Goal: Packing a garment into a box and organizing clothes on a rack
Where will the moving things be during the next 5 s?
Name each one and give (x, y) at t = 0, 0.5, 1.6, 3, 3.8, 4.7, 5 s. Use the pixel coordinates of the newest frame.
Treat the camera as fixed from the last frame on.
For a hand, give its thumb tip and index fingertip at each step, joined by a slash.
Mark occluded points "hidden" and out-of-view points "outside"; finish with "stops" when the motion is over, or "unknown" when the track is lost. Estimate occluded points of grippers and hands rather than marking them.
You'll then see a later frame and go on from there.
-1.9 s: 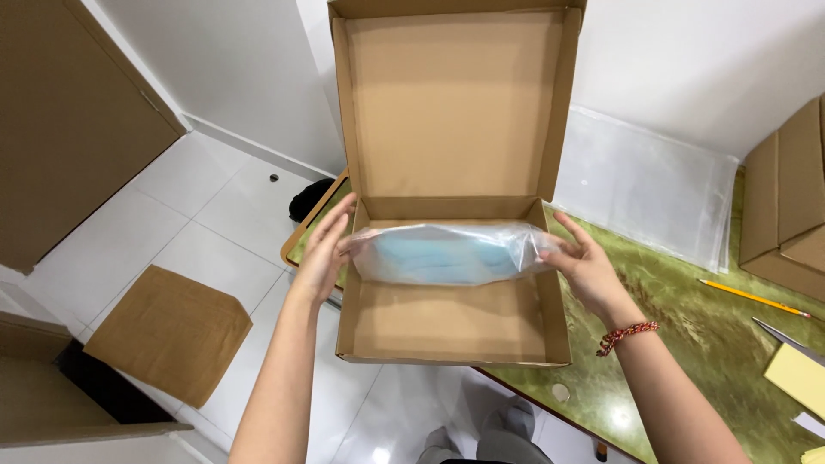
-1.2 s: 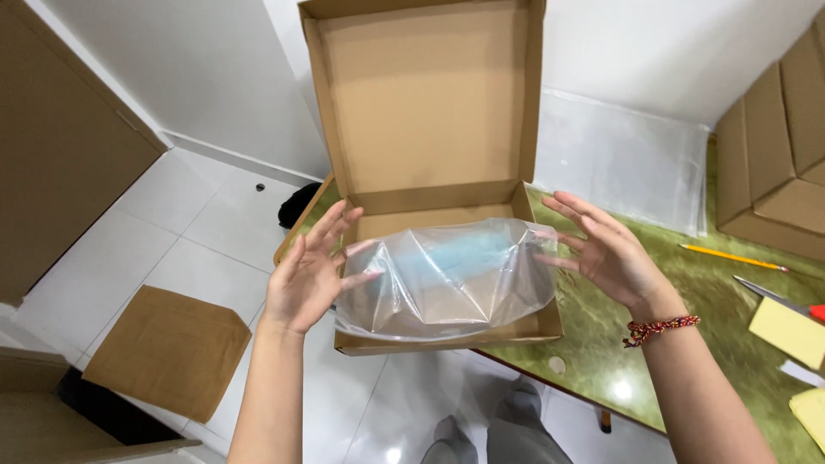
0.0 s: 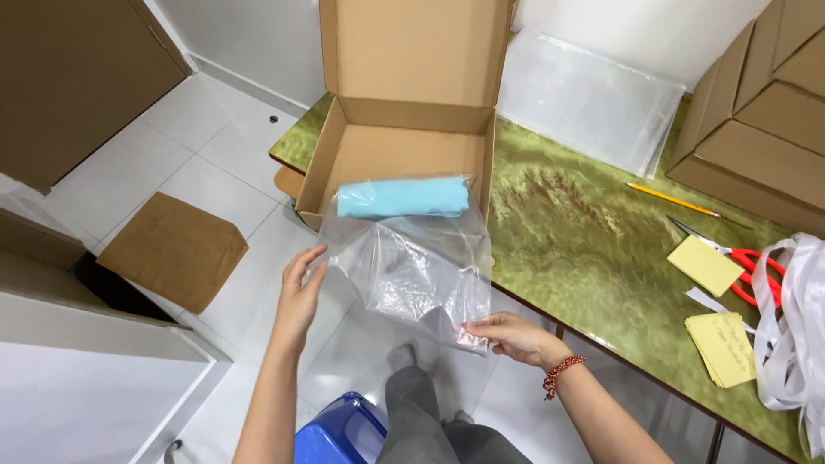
clear plastic zip bag: (410, 264) (406, 265) (387, 259) (414, 230) (412, 228) (381, 175) (364, 189)
left hand: (323, 264)/(324, 248) (498, 337)/(496, 286) (501, 257)/(493, 253) (351, 271)/(356, 242) (379, 246)/(415, 247) (310, 167)/(320, 168) (303, 166)/(328, 144)
right hand: (464, 328)/(462, 333) (523, 274)/(482, 285) (511, 241)/(507, 236) (557, 198)/(550, 199) (552, 207)/(545, 205) (458, 165)/(463, 154) (377, 241)/(391, 199)

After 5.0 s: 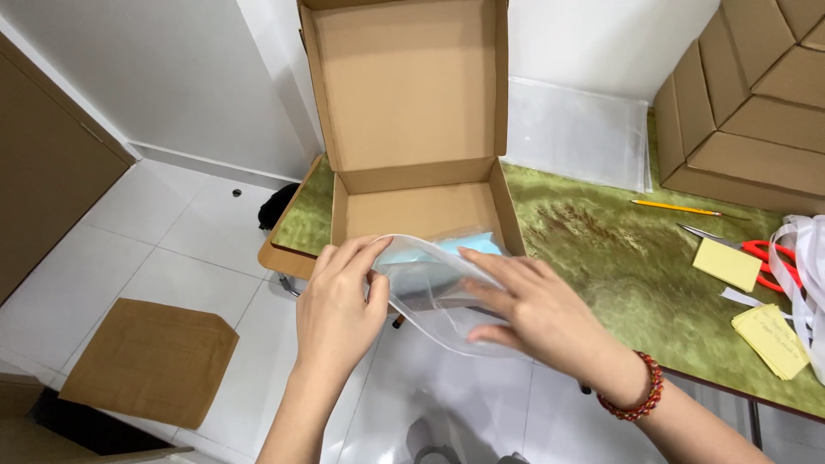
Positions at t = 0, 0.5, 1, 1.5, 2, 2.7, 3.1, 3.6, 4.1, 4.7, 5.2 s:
clear plastic zip bag: (438, 286) (448, 320) (492, 313) (462, 291) (437, 263) (486, 228) (456, 259) (429, 266) (405, 215) (757, 245) (757, 245)
light blue polo shirt: (438, 255) (438, 255) (438, 255) (422, 261) (390, 261) (433, 228) (422, 252) (462, 265) (553, 246) (572, 253) (648, 296)
left hand: (370, 278)/(389, 247) (381, 314)/(410, 263) (400, 360)/(419, 278) (443, 364)/(474, 299) (358, 316)/(371, 285) (392, 272)/(389, 270) (347, 254)/(344, 254) (280, 233)/(276, 235) (270, 237)/(265, 242) (448, 239)/(437, 216) (614, 292)/(600, 240)
right hand: (464, 339)/(462, 287) (497, 307)/(464, 300) (456, 324)/(431, 336) (417, 288)/(405, 250) (391, 289)/(373, 250) (441, 193)/(420, 212) (442, 208)/(419, 225) (447, 253)/(453, 252) (532, 241)/(541, 223) (572, 230)/(577, 220) (663, 292)/(678, 263)

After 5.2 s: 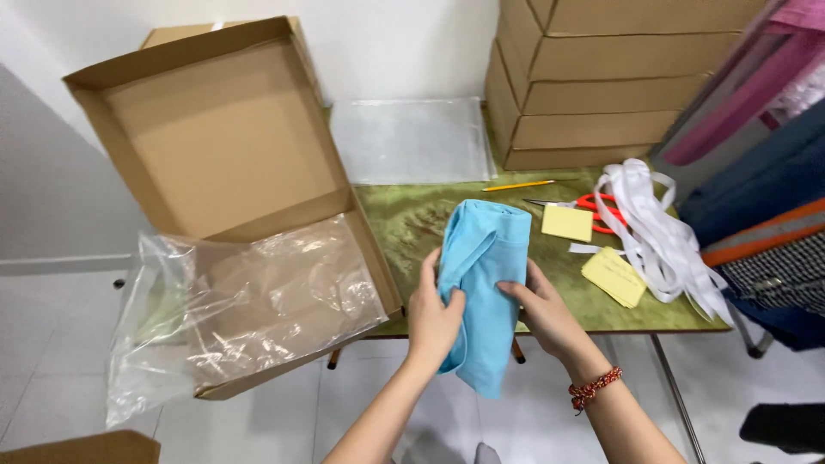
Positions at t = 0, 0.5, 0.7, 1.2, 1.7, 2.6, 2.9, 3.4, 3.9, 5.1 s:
light blue polo shirt: (483, 290) (612, 377) (638, 436) outside outside (709, 416) (703, 411) (706, 402) outside outside
left hand: (456, 294)/(437, 249) (605, 324)/(579, 239) (640, 392)/(694, 319) (705, 365)/(669, 353) (682, 434)/(739, 379) (667, 357)/(679, 353) (660, 348)/(673, 338) (652, 336)/(667, 311) (758, 439)/(769, 368) outside
right hand: (495, 282)/(509, 248) (640, 324)/(621, 308) (689, 365)/(662, 347) (775, 463)/(712, 398) (737, 447)/(733, 398) outside outside outside/(817, 426) outside/(824, 438) outside

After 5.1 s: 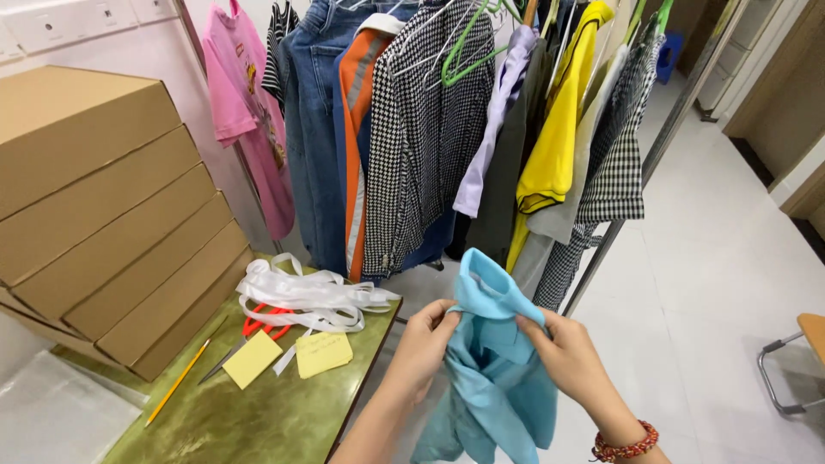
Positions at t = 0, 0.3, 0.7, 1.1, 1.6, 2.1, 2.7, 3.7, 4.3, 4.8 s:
light blue polo shirt: (490, 367) (508, 307) (497, 255) (480, 193) (473, 179) (476, 194) (488, 261) (437, 248) (429, 271) (448, 309)
silver wire hanger: hidden hidden (454, 35) (457, 46) (466, 45) (474, 28) (489, 70) (460, 69) (527, 109) (695, 151)
left hand: (457, 312)/(469, 308) (455, 263)/(463, 254) (488, 200)/(487, 214) (490, 161)/(481, 171) (469, 160)/(482, 158) (477, 171)/(494, 166) (491, 224)/(505, 226) (437, 218)/(445, 220) (438, 207)/(449, 202) (467, 233)/(478, 233)
right hand: (521, 322)/(516, 332) (572, 243)/(569, 253) (573, 177)/(579, 183) (457, 8)/(475, 2) (478, 13)/outside outside (504, 16)/(487, 14) (489, 10)/(475, 5) (559, 87)/(556, 84) (619, 202)/(615, 215)

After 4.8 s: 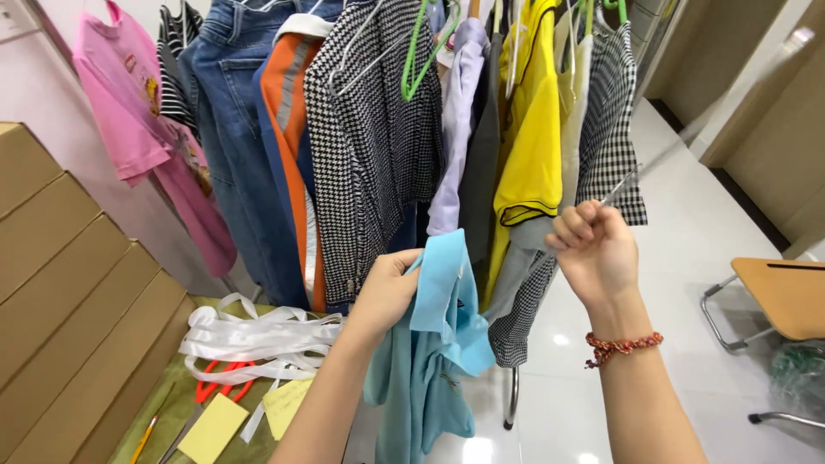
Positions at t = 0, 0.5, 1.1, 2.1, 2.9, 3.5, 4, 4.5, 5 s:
light blue polo shirt: (432, 348) (430, 359) (419, 352) (485, 357) (489, 361) (488, 357) (473, 363) (508, 367) (512, 337)
silver wire hanger: (670, 148) (516, 240) (499, 268) (494, 299) (470, 301) (464, 286) (483, 297) (508, 297) (477, 230)
left hand: (440, 259)/(451, 256) (433, 285)/(443, 283) (370, 303)/(383, 292) (427, 331)/(443, 317) (396, 314)/(407, 318) (383, 303)/(400, 293) (400, 298)/(415, 295) (398, 281)/(406, 267) (378, 243)/(381, 221)
right hand: (594, 204)/(592, 218) (505, 243)/(506, 264) (521, 255)/(513, 263) (495, 294)/(482, 281) (616, 292)/(610, 305) (655, 318)/(643, 313) (579, 325)/(564, 317) (608, 375)/(598, 352) (599, 418)/(554, 367)

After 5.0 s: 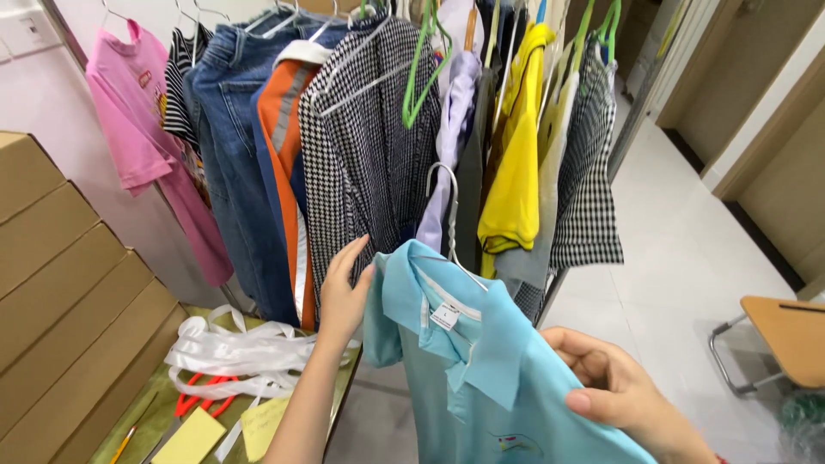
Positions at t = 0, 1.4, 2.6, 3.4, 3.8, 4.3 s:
light blue polo shirt: (483, 380) (429, 160) hidden hidden hidden hidden
silver wire hanger: (454, 264) (444, 23) hidden hidden hidden hidden
left hand: (362, 268)/(366, 246) (360, 168)/(379, 160) unknown
right hand: outside/(526, 415) (442, 86)/(443, 75) outside outside outside outside

